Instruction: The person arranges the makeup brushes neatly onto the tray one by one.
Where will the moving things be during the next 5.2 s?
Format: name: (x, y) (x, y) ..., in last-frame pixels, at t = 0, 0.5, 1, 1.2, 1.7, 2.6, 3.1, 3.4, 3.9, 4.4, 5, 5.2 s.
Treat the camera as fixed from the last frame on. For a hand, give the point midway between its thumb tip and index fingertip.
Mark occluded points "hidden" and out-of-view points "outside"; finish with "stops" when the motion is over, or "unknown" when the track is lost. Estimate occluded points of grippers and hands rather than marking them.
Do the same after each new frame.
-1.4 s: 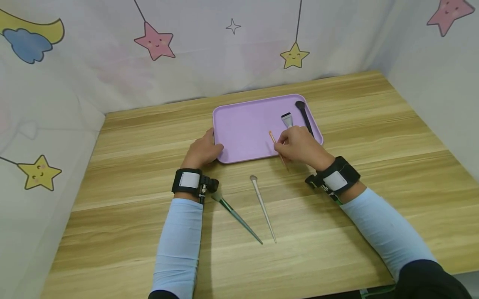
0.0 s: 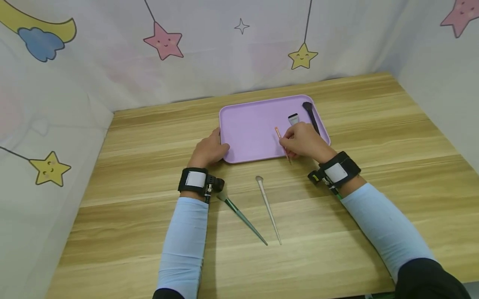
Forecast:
right hand: (279, 145) (277, 143) (276, 141) (276, 140) (276, 142) (263, 152) (261, 156) (261, 161) (261, 166) (263, 172) (263, 179) (264, 181)

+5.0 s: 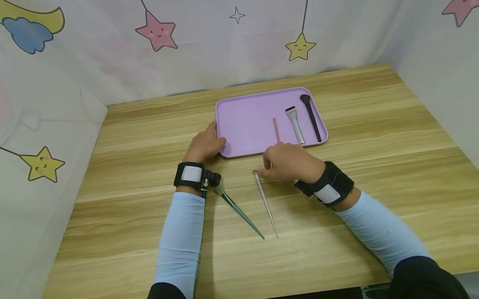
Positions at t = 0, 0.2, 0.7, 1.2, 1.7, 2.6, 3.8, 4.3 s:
slim white makeup brush: (266, 203) (266, 203) (266, 203) (266, 203) (266, 204) (271, 197) (260, 175) (258, 166)
right hand: (259, 173) (260, 175) (261, 183) (262, 188) (262, 192) (266, 190) (253, 174) (251, 164)

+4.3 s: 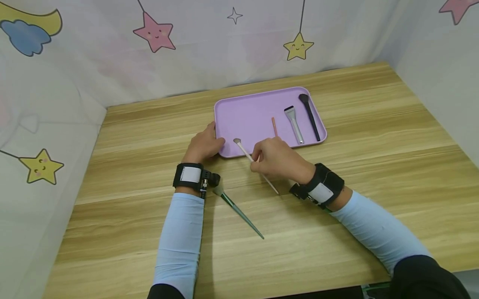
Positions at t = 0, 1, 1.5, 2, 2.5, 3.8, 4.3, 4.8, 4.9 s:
slim white makeup brush: (257, 166) (262, 153) (265, 148) (261, 144) (262, 140) (259, 135) (258, 131) (255, 128) (253, 128)
right hand: (249, 164) (255, 151) (259, 147) (257, 143) (256, 140) (254, 134) (252, 131) stops

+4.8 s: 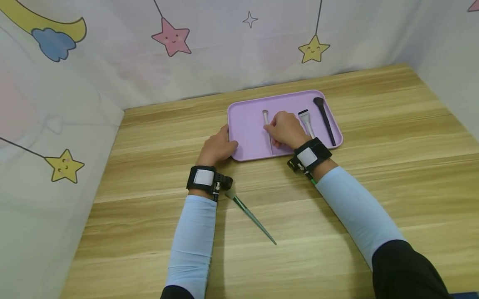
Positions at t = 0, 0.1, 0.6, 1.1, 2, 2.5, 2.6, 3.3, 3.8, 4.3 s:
right hand: (263, 132) (263, 133) (269, 141) (264, 137) (249, 149) (248, 155) (248, 156) (248, 164) (247, 169) (246, 174)

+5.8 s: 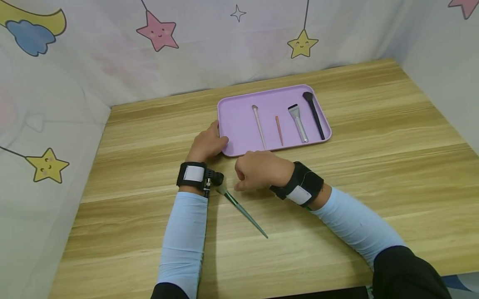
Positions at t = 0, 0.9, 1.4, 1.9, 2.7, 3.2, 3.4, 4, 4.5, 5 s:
green makeup brush: (242, 211) (242, 211) (242, 211) (246, 204) (250, 184) (254, 176) (255, 173) (260, 159) (256, 151) (250, 147)
right hand: (237, 187) (237, 199) (238, 205) (242, 199) (252, 184) (253, 176) (256, 172) (255, 161) (250, 152) (244, 147)

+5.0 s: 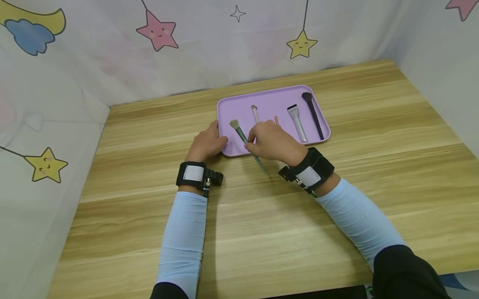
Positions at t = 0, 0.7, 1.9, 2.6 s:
green makeup brush: (250, 147) (247, 145) (243, 133) (239, 130)
right hand: (244, 146) (240, 144) (238, 133) (234, 131)

